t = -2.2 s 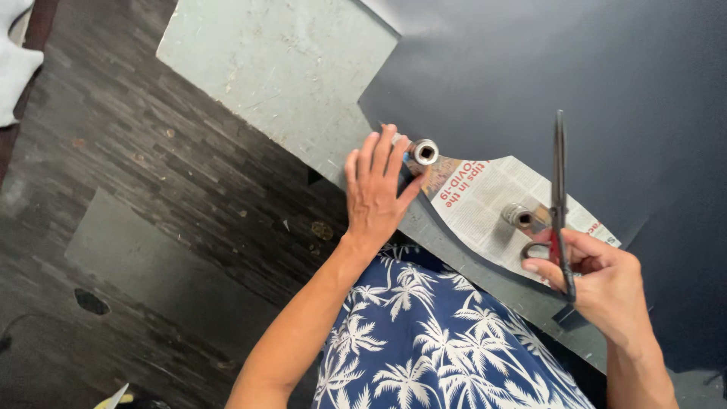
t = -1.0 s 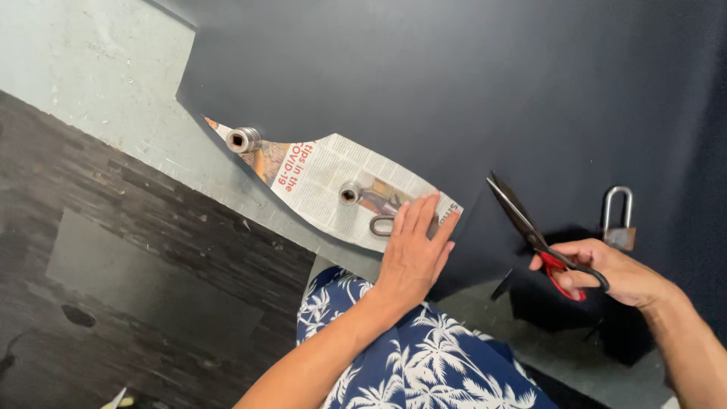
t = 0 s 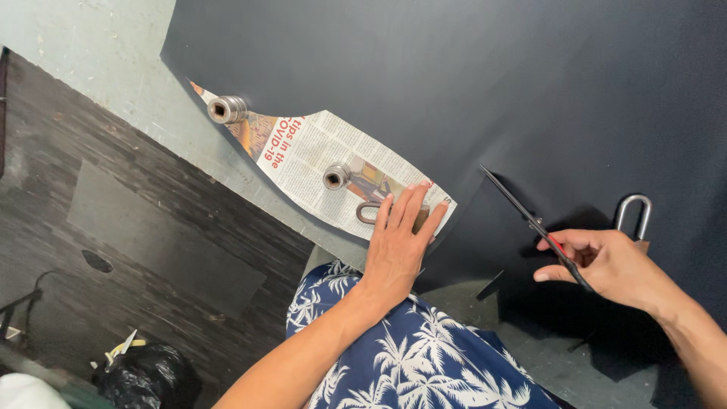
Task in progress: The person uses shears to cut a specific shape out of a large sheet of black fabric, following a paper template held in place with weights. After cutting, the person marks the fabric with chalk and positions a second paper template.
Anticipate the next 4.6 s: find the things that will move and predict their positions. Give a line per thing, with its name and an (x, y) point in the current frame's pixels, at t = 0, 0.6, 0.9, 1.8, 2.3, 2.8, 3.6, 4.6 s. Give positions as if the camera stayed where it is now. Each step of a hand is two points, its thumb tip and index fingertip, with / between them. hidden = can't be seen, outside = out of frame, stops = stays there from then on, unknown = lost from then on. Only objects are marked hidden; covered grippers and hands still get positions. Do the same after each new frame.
red and black handled shears: (535, 224) (534, 222) (533, 221) (510, 188) (498, 172) (487, 155) (449, 121) outside
left hand: (423, 239)/(443, 203) (419, 240)/(444, 202) (417, 240)/(445, 200) (417, 243)/(445, 200) (418, 246)/(446, 198) (425, 245)/(449, 199) (435, 245)/(457, 204) (266, 119)/(211, 75)
right hand: (535, 273)/(542, 254) (533, 272)/(542, 254) (534, 271)/(540, 252) (514, 242)/(522, 220) (505, 224)/(513, 200) (490, 206)/(502, 183) (455, 176)/(470, 153) outside

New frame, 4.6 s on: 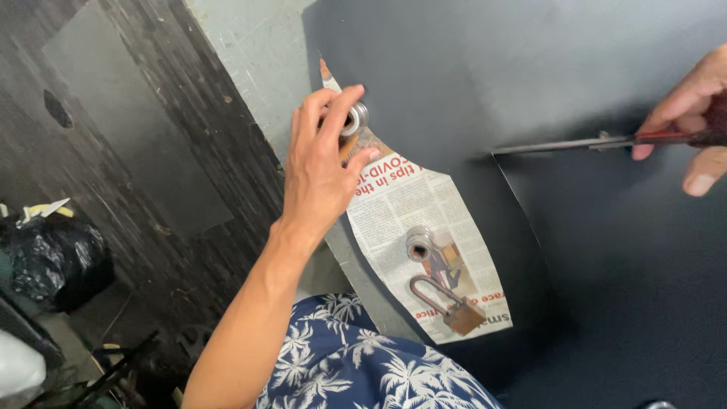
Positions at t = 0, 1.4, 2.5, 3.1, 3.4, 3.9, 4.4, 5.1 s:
red and black handled shears: (608, 142) (593, 158) (564, 198) (517, 209) (495, 217) (447, 229) (414, 228) (380, 215)
left hand: (376, 158)/(362, 93) (394, 162)/(361, 104) (400, 166)/(368, 108) (399, 171)/(375, 128) (398, 172)/(373, 145) (393, 180)/(360, 124) (392, 188)/(355, 130) (393, 197)/(360, 141)
right hand: (680, 178)/(636, 146) (678, 194)/(651, 168) (622, 262)/(614, 226) (555, 275)/(565, 241) (534, 280)/(544, 246) (476, 288)/(504, 260) (442, 289)/(474, 276) (412, 285)/(438, 272)

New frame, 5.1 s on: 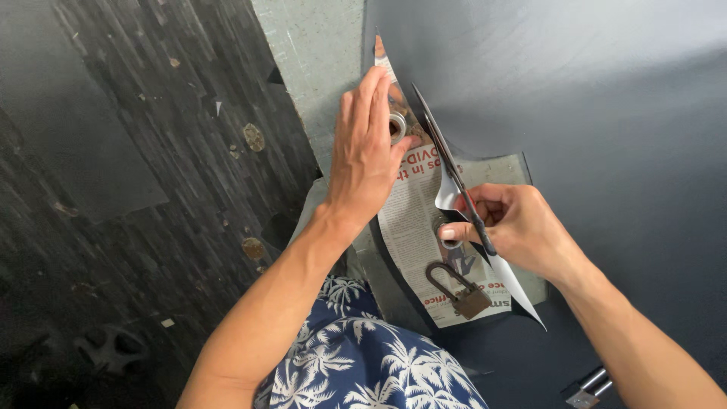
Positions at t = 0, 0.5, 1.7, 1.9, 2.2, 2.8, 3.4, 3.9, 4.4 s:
red and black handled shears: (453, 170) (441, 154) (418, 96) (424, 93) (428, 75) (567, 337) outside stops
chrome socket weight: (396, 126) (396, 126) (396, 126) (396, 126) (396, 126) (396, 126) (443, 145) (458, 243) hidden
rusty brown padlock: (462, 292) (462, 292) (462, 292) (462, 292) (462, 292) (462, 292) (462, 292) (495, 329) (541, 323)
left hand: (412, 143)/(389, 75) (411, 143)/(389, 77) (402, 143)/(387, 79) (394, 143)/(393, 80) (411, 144)/(392, 82) (414, 142)/(403, 87) (443, 155)/(467, 120) (435, 244)/(479, 241) (475, 280)/(520, 263)
right hand: (445, 234)/(458, 218) (432, 222)/(444, 210) (400, 165)/(412, 157) (409, 157)/(422, 149) (405, 143)/(425, 131) (516, 331)/(531, 342) (481, 317)/(525, 314) (453, 296)/(483, 301) (480, 333)/(501, 334)

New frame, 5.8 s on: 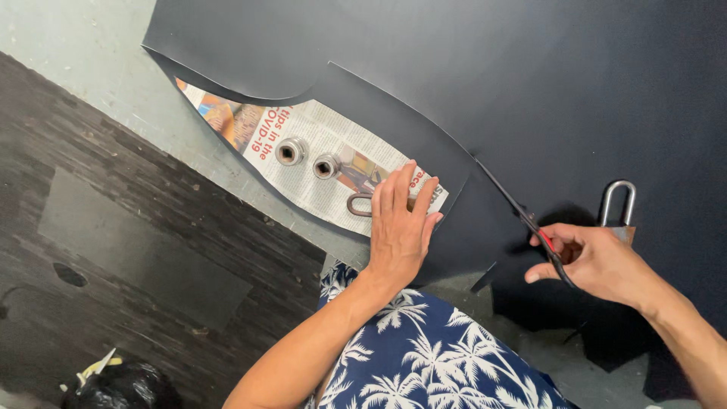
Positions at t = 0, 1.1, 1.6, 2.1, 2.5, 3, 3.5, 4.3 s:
red and black handled shears: (527, 219) (523, 205) (516, 198) (510, 189) (506, 185) (501, 177) (492, 166) (484, 156)
right hand: (526, 275)/(536, 252) (526, 260)/(538, 237) (515, 254)/(533, 234) (508, 249)/(529, 231) (498, 244)/(522, 229) (487, 236)/(513, 224) (477, 229)/(511, 214) (469, 218)/(494, 198)

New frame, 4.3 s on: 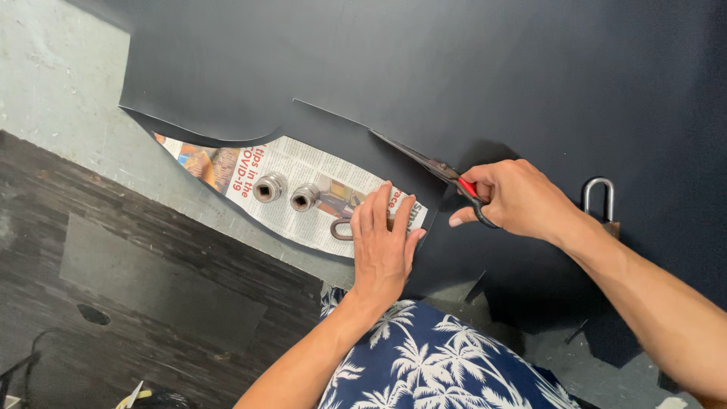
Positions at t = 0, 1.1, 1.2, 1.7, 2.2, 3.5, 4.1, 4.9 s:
red and black handled shears: (443, 170) (423, 161) (415, 157) (409, 152) (417, 148) (561, 180) stops
chrome socket weight: (269, 189) (269, 189) (269, 189) (269, 189) (269, 189) (306, 216) (421, 271) (642, 304)
chrome socket weight: (304, 199) (304, 199) (304, 199) (304, 199) (304, 199) (332, 225) (429, 264) (622, 296)
rusty brown padlock: (351, 229) (351, 229) (351, 229) (351, 229) (351, 229) (406, 260) (677, 351) outside
left hand: (421, 231)/(411, 198) (419, 233)/(409, 201) (420, 234)/(410, 200) (420, 234)/(409, 200) (422, 232)/(413, 198) (335, 243)/(343, 204) (443, 280)/(437, 250) outside
right hand: (450, 227)/(475, 202) (431, 214)/(463, 192) (426, 211)/(460, 188) (421, 207)/(456, 183) (429, 209)/(452, 177) (415, 266)/(426, 233) (637, 329)/(661, 337) (700, 330)/outside

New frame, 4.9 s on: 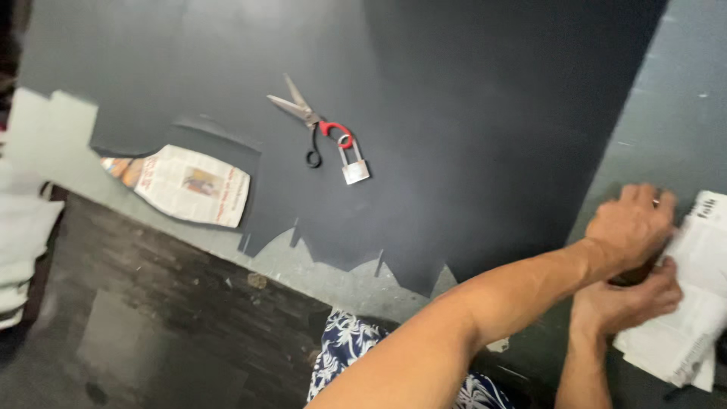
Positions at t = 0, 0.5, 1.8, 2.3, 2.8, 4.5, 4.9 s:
red and black handled shears: (311, 118) (311, 118) (345, 167) (476, 262) (502, 312) (507, 276) (507, 276)
newspaper template: (185, 185) (185, 185) (88, 187) (196, 183) (347, 176) (278, 112) (229, 101)
chrome socket weight: (418, 195) (570, 187) stops
chrome socket weight: (425, 202) (556, 200) stops
rusty brown padlock: (538, 244) (552, 231) stops
silver padlock: (353, 162) (353, 162) (358, 160) (486, 262) (499, 302) (531, 300) (531, 300)
shaped black fabric piece: (202, 170) (202, 170) (130, 164) (106, 151) (388, 229) (321, 210) (321, 210)
left hand: (669, 225)/(667, 192) (256, 221)/(242, 203) (125, 182)/(127, 180) (41, 99)/(46, 98) (277, 254)/(287, 242) (207, 153)/(207, 152) (235, 196)/(221, 183)
right hand: (603, 264)/(655, 263) (513, 232)/(526, 218) (340, 175)/(361, 158) (461, 266)/(487, 266) (488, 310)/(515, 308) (693, 174)/(692, 172) outside

